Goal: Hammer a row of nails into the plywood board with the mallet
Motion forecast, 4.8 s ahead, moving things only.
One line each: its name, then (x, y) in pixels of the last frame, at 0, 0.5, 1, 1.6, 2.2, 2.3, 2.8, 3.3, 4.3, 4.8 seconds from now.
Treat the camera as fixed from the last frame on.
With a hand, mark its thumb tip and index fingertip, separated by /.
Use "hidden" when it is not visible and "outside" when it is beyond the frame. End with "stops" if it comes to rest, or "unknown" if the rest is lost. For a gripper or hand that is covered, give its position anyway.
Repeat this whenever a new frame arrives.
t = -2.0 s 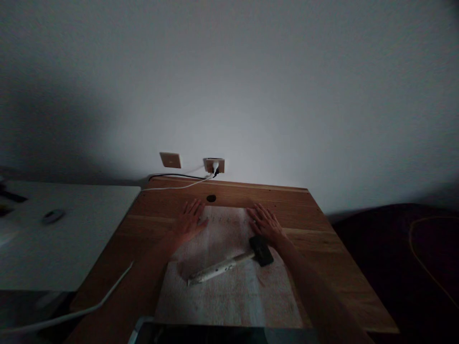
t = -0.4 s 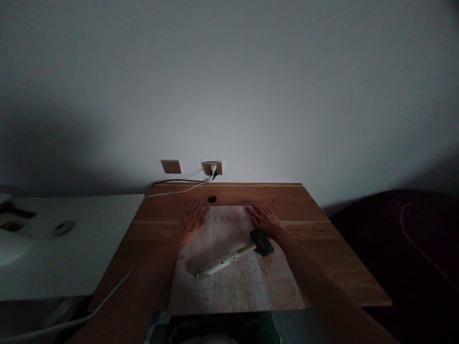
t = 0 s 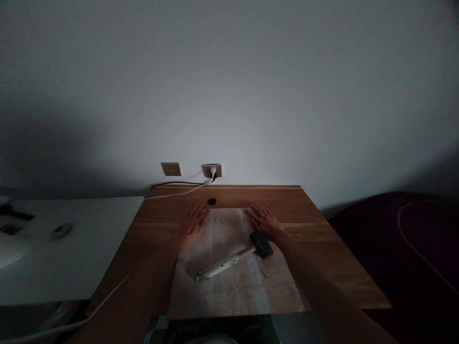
black rubber mallet with white wooden handle: (240, 255) (240, 255) (240, 255) (240, 255) (240, 255) (240, 255) (240, 255) (240, 255) (237, 257) (258, 268)
right hand: (251, 220)/(246, 211) (251, 220)/(246, 211) (251, 220)/(246, 210) (250, 220)/(243, 211) (250, 219)/(243, 210) (250, 219)/(243, 210) (249, 218)/(245, 208) (249, 218)/(246, 208) (244, 238)/(240, 231) (240, 271)/(236, 270)

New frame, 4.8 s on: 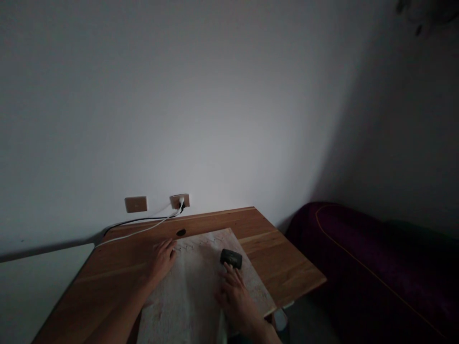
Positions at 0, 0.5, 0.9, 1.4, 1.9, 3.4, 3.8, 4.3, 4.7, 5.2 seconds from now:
black rubber mallet with white wooden handle: (232, 279) (243, 279) (244, 265) (253, 264) (266, 252) (260, 254) stops
left hand: (173, 250)/(178, 244) (172, 249)/(177, 243) (173, 250)/(177, 244) (176, 252)/(181, 245) (182, 260)/(186, 248) (182, 246)/(182, 248) (183, 244)/(181, 246) (181, 247)/(184, 248) (182, 245)/(184, 246) (192, 249)/(188, 249)
right hand: (217, 292)/(213, 294) (244, 288)/(231, 274) (245, 271)/(233, 262) (251, 266)/(239, 259) (263, 254)/(253, 240) (220, 234)/(224, 239) (213, 235)/(215, 239) (214, 233)/(218, 237) (214, 237)/(216, 241) (213, 237)/(215, 239)

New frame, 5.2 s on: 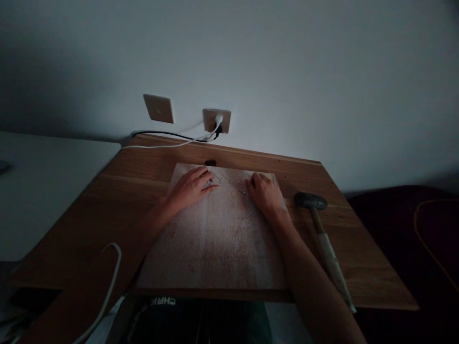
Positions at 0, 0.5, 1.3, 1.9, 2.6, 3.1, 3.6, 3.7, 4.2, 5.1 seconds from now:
bunch of small nails: (225, 181) (225, 181) (225, 182) (223, 184) (224, 180) (226, 180) (227, 178) (227, 179) (225, 178) (202, 187)
left hand: (217, 186)/(212, 184) (214, 179)/(215, 177) (214, 178)/(220, 177) (223, 182)/(222, 179) (220, 178)/(224, 180) (223, 178)/(222, 180) (224, 180)/(225, 179) (223, 179)/(225, 179) (225, 177)/(218, 180) (214, 160)/(211, 168)
right hand: (249, 180)/(250, 183) (236, 179)/(239, 183) (235, 181)/(231, 182) (228, 185)/(225, 183) (229, 184)/(223, 181) (232, 179)/(230, 181) (232, 179)/(230, 181) (232, 179)/(229, 181) (233, 179)/(226, 179) (235, 179)/(230, 178)

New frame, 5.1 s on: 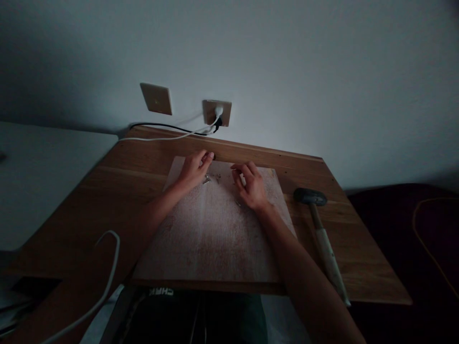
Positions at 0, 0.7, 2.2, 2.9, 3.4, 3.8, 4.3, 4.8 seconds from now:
black rubber mallet with white wooden handle: (320, 229) hidden (137, 207) stops
square plywood board: (219, 215) (219, 215) (200, 208) (124, 205) (128, 205) (129, 202) (159, 211) (208, 232)
left hand: (212, 153)/(209, 162) (201, 147)/(203, 155) (176, 249)/(184, 218) (66, 222)/(68, 228) (46, 210)/(61, 194) (69, 209)/(66, 195) (105, 222)/(97, 204) (168, 260)/(163, 237)

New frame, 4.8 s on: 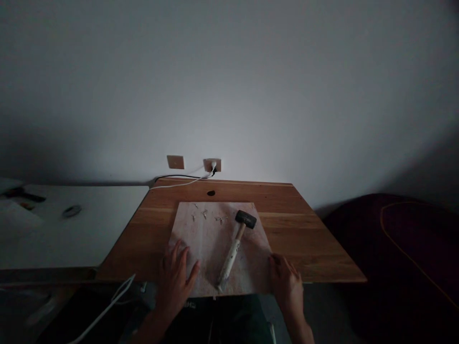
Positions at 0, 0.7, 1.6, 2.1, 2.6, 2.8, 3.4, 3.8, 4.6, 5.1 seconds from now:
black rubber mallet with white wooden handle: (237, 242) (237, 242) (243, 248) (255, 246) (266, 247) (270, 248) (263, 252) (261, 249) (273, 245) (274, 250)
bunch of small nails: (206, 215) (206, 215) (220, 219) (228, 222) stops
left hand: (194, 262)/(190, 247) (208, 233)/(203, 215) (234, 231)/(239, 224) (224, 231)/(226, 221) (216, 235)/(218, 227) (216, 236)/(218, 227) (210, 242)/(215, 236) (211, 243)/(215, 237) (210, 246)/(215, 240) (210, 238)/(215, 233)
right hand: (270, 259)/(268, 259) (246, 247)/(243, 245) (241, 260)/(235, 251) (253, 258)/(246, 257) unknown

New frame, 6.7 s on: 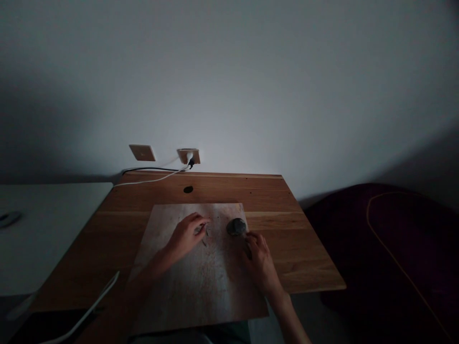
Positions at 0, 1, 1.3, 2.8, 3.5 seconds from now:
black rubber mallet with white wooden handle: (251, 256) (255, 265) stops
bunch of small nails: (203, 230) (224, 217) (223, 217) (222, 214) (218, 212)
left hand: (201, 227)/(210, 223) (224, 217)/(229, 216) (223, 218)/(229, 216) (227, 214)/(227, 214) (224, 213)/(223, 212)
right hand: (242, 247)/(241, 242) (250, 255)/(244, 249) stops

